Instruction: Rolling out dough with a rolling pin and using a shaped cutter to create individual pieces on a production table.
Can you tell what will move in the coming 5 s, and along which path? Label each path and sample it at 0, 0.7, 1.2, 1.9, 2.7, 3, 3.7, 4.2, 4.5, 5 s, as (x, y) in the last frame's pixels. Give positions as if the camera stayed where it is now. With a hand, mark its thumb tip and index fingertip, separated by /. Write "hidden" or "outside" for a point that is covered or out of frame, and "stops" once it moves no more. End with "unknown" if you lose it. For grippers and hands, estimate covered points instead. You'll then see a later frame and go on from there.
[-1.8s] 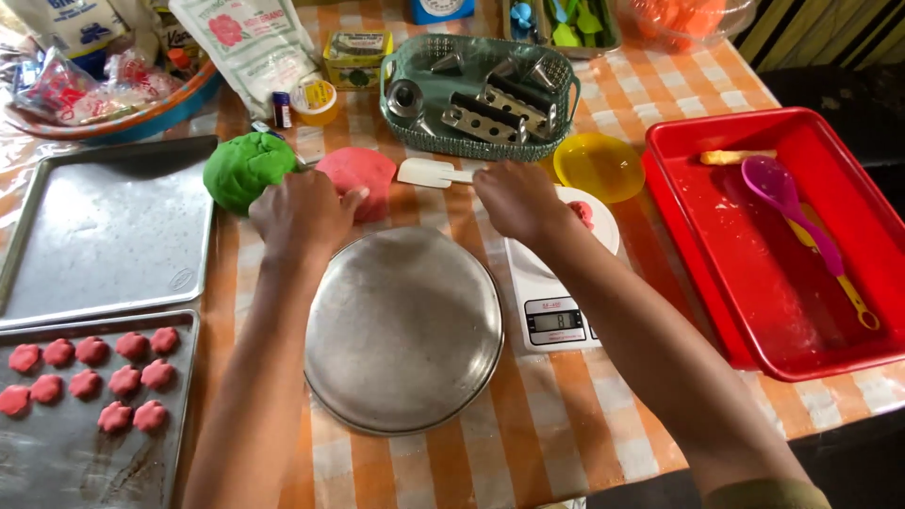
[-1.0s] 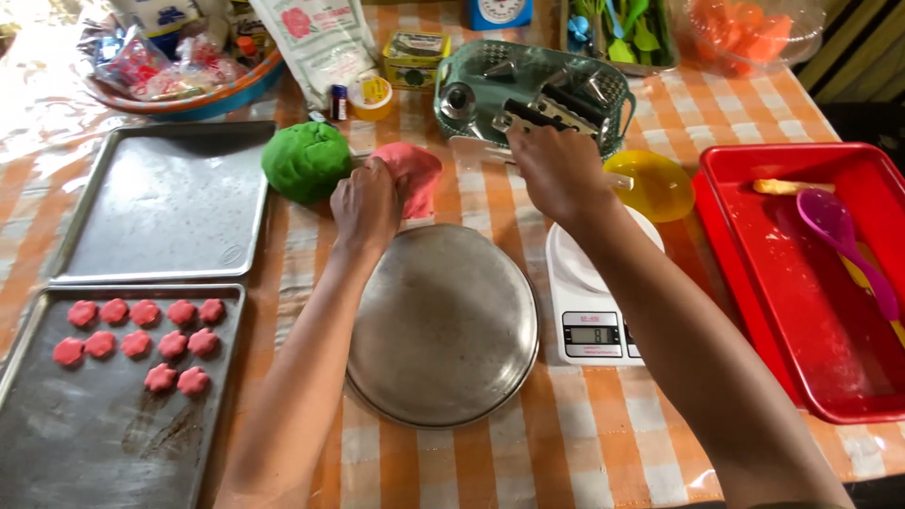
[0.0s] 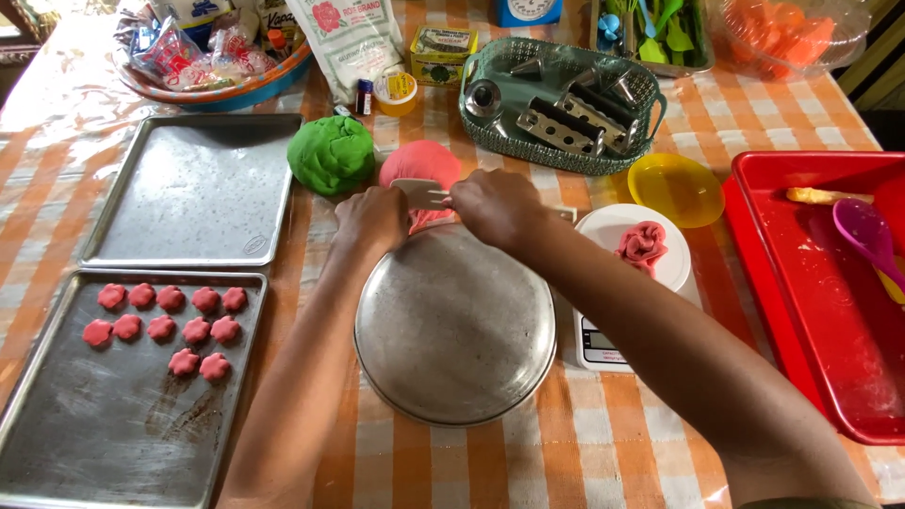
white plastic spatula: (474, 204) (479, 211) (476, 213) (524, 155) (636, 122) (618, 133) (487, 196) (475, 208) (475, 214) (620, 127)
small pink dough piece: hidden hidden hidden hidden hidden hidden hidden hidden (411, 221) (475, 207)
left hand: (405, 215)/(399, 215) (381, 217)/(388, 219) (403, 226)/(391, 221) (425, 210)/(402, 213) (473, 186)/(484, 207) (444, 190)/(463, 181) (421, 204)/(404, 210) (392, 216)/(393, 219) (388, 209)/(392, 211) (489, 195)/(489, 178)
right hand: (456, 199)/(478, 219) (460, 209)/(474, 226) (466, 210)/(479, 224) (522, 173)/(512, 186) (628, 127)/(625, 174) (605, 136)/(606, 182) (475, 198)/(500, 207) (449, 207)/(473, 221) (449, 215)/(459, 229) (622, 136)/(599, 152)

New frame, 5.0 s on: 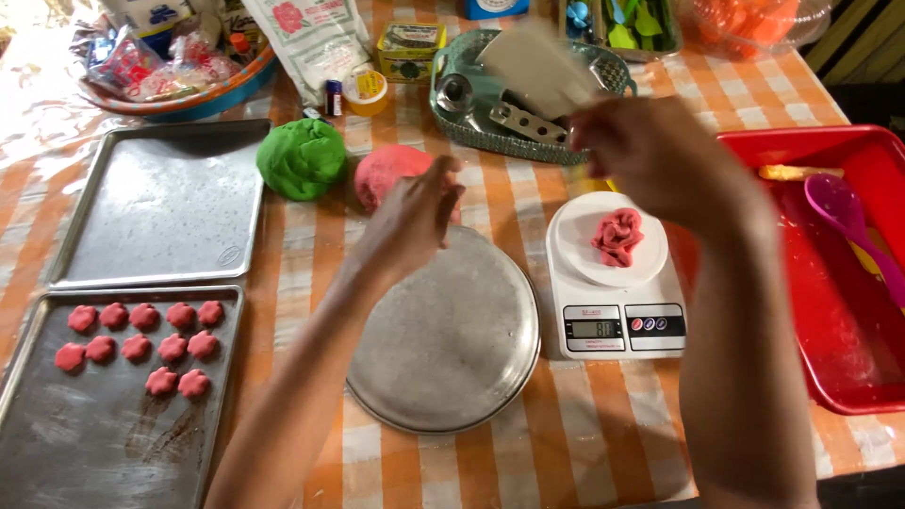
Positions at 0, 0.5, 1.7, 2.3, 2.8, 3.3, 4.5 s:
white plastic spatula: (587, 116) (707, 95) (696, 90) (679, 96) (675, 100) (668, 105) (619, 157)
small pink dough piece: (450, 205) (576, 197) (591, 224) (591, 224) (591, 224) (585, 221) (591, 188)
left hand: (462, 192)/(461, 174) (591, 223)/(593, 187) (586, 201)/(585, 192) (581, 200)/(579, 200) (585, 207)/(580, 201) (580, 237)/(575, 205) (601, 206)/(591, 201)
right hand: (589, 125)/(568, 142) (694, 90)/(673, 137) (681, 90)/(666, 141) (667, 100)/(660, 141) (666, 103)/(670, 150) (658, 108)/(656, 143) (600, 190)/(622, 187)

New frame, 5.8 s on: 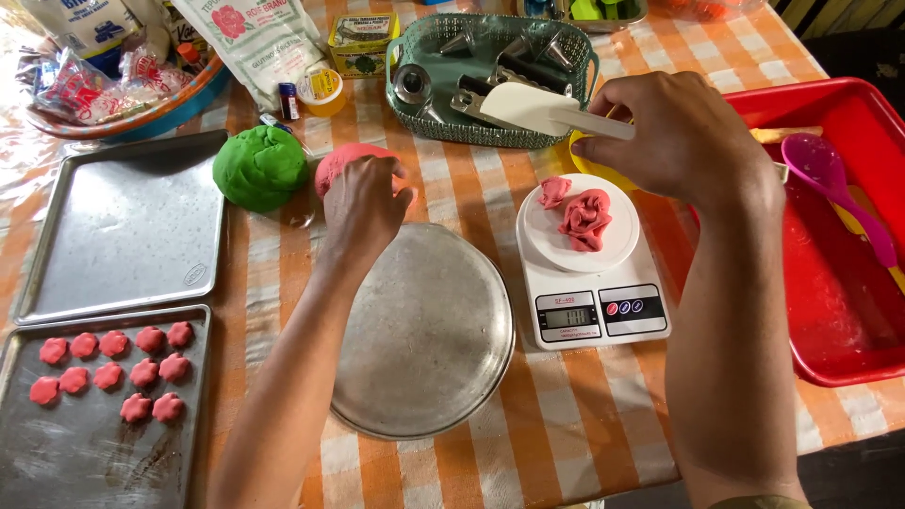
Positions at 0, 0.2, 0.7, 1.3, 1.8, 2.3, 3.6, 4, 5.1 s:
white plastic spatula: (601, 126) (603, 124) (609, 119) (608, 117) (595, 117) (578, 140) (593, 143) (605, 137) (451, 142)
small pink dough piece: (553, 191) (553, 191) (553, 191) (559, 189) (555, 151) (555, 163) (542, 216) stops
left hand: (410, 191)/(401, 177) (403, 181)/(408, 176) (409, 180)/(418, 188) (560, 203)/(551, 186) (562, 163)/(556, 141) (557, 179)/(560, 159) (381, 196)/(383, 200) (379, 201)/(388, 200) (299, 159)/(292, 156)
right hand: (576, 149)/(592, 127) (577, 143)/(598, 132) (589, 136)/(608, 128) (585, 134)/(608, 125) (567, 146)/(598, 126) (552, 169)/(590, 188) (569, 164)/(579, 153) (571, 154)/(591, 140) (457, 163)/(451, 160)

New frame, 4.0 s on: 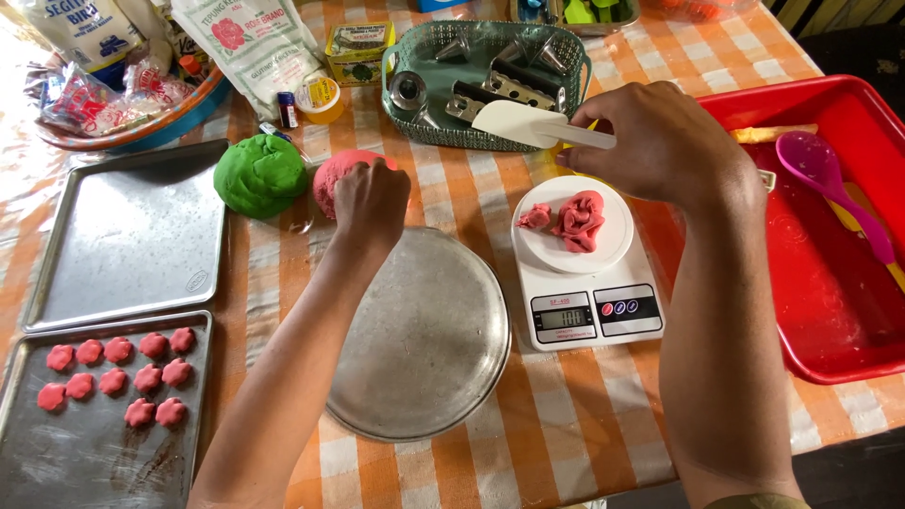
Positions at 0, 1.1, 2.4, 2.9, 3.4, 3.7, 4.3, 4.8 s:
white plastic spatula: (591, 139) (440, 146) (414, 214) (409, 196) (413, 176) (415, 176) (373, 182) (357, 186)
small pink dough piece: (534, 216) (534, 216) (534, 216) (534, 216) (534, 216) (534, 216) (537, 210) (547, 201)
left hand: (375, 206)/(383, 204) (293, 166)/(286, 163) (348, 211)/(335, 155) (366, 197)/(364, 196) (379, 166)/(376, 170) (373, 168)/(374, 168) (304, 146)/(310, 150) (383, 172)/(381, 184)
right hand: (558, 156)/(578, 141) (447, 167)/(440, 164) (523, 203)/(526, 169) (493, 196)/(496, 179) (514, 188)/(518, 174) (542, 210)/(561, 189) (535, 221)/(559, 211) (552, 218)/(554, 205)

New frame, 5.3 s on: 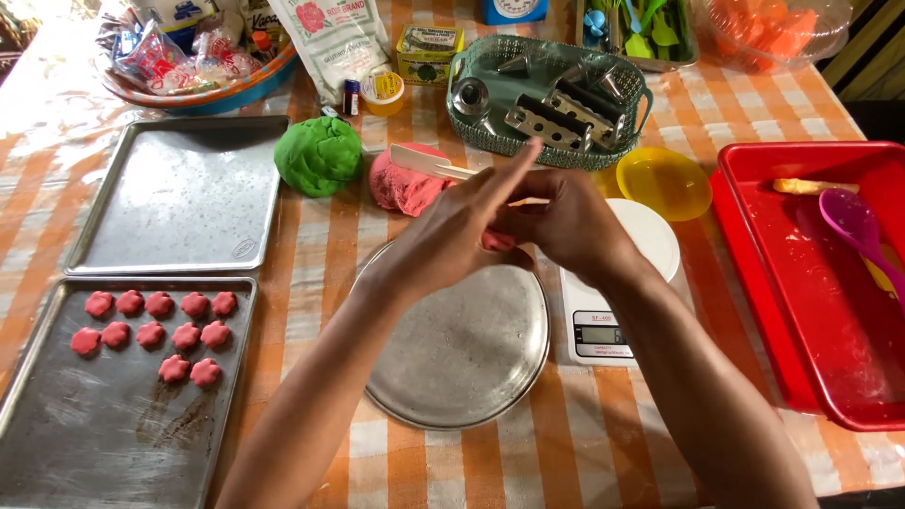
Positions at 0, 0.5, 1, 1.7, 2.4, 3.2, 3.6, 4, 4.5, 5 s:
crumpled pink dough portion: (498, 236) (424, 172) (448, 202) (477, 186) (430, 204) (488, 212) (433, 201) (487, 191) (514, 213) (463, 219)
left hand: (533, 256)/(538, 144) (467, 175)/(474, 150) (428, 127)/(463, 201) (471, 180)/(453, 112) (407, 139)/(446, 164) (462, 175)/(459, 115) (407, 142)/(453, 144) (511, 190)/(524, 160) (555, 234)/(494, 116) (448, 151)/(492, 173)
right hand: (486, 228)/(477, 207) (552, 164)/(558, 138) (523, 127)/(465, 127) (471, 167)/(455, 165) (454, 193)/(440, 185) (505, 148)/(503, 224) (447, 198)/(441, 177) (517, 142)/(456, 136) (539, 138)/(547, 203) (534, 139)/(489, 153)

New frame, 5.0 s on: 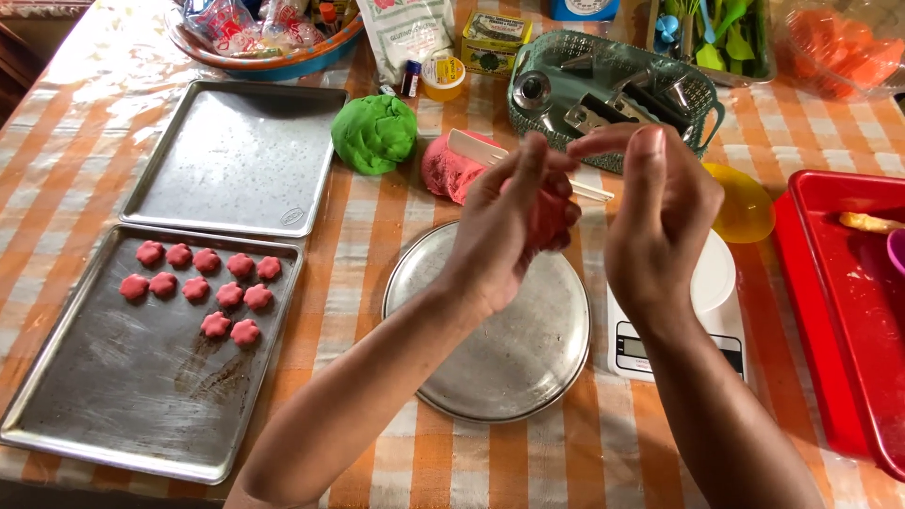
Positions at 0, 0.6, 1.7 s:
crumpled pink dough portion: (546, 212) (606, 212) (591, 210)
left hand: (534, 141)/(574, 169) (665, 281)/(607, 126) (636, 252)/(577, 112)
right hand: (649, 137)/(581, 148) (636, 126)/(553, 157) (626, 143)/(525, 165)

